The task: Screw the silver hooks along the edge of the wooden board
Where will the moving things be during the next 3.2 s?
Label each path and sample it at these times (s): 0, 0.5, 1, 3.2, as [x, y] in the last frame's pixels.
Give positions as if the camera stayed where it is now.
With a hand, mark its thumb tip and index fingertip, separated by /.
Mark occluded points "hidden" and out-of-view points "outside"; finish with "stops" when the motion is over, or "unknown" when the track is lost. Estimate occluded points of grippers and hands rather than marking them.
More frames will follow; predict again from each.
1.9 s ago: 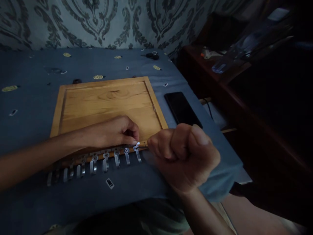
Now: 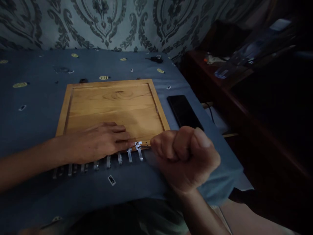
yellow and black screwdriver: [148, 148] [149, 148] [135, 146] [149, 133]
left hand: [121, 144]/[135, 147] [123, 148]/[130, 150] [126, 149]/[129, 151] [127, 146]/[129, 151]
right hand: [187, 119]/[189, 159] [189, 115]/[212, 161] [157, 107]/[178, 147] [152, 130]/[158, 110]

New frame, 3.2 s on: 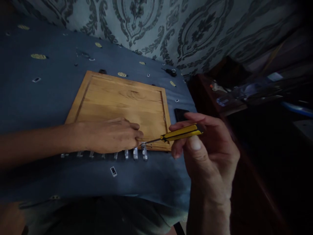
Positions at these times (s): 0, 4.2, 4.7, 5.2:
yellow and black screwdriver: [177, 134] [189, 143] [181, 139] [174, 142]
right hand: [185, 132]/[189, 118] [182, 137]/[183, 141] [176, 133]/[177, 138] [154, 137]/[167, 141]

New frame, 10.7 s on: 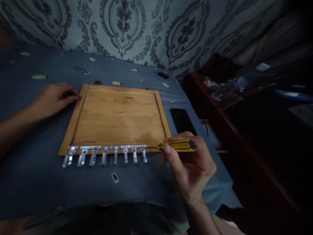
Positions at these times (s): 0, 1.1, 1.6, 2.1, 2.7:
right hand: [162, 142]/[167, 149] [161, 143]/[169, 146] [162, 144]/[169, 145] [161, 144]/[167, 144] [165, 146]/[173, 143]

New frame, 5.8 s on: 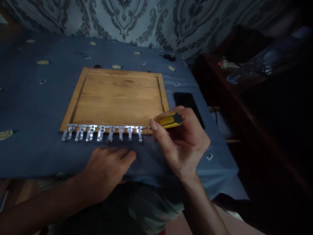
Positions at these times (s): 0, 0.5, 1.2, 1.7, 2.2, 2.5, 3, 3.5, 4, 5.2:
yellow and black screwdriver: [165, 122] [165, 125] [168, 123] [168, 123] [170, 125] [170, 124] [169, 124] [171, 127] stops
left hand: [124, 170]/[128, 161] [125, 139]/[128, 149] [138, 129]/[138, 132] [138, 128]/[136, 130] [138, 129]/[135, 129] [139, 123]/[133, 128] [134, 123]/[134, 129] [132, 124]/[133, 129] [131, 124]/[131, 130] [128, 126]/[133, 133]
right hand: [149, 121]/[158, 129] [149, 123]/[154, 124] [157, 122]/[159, 119] [156, 122]/[159, 118] [157, 125]/[160, 120] [157, 124]/[160, 121] [158, 123]/[161, 120] [158, 127]/[163, 122] [157, 127]/[162, 121] [158, 125]/[162, 123]

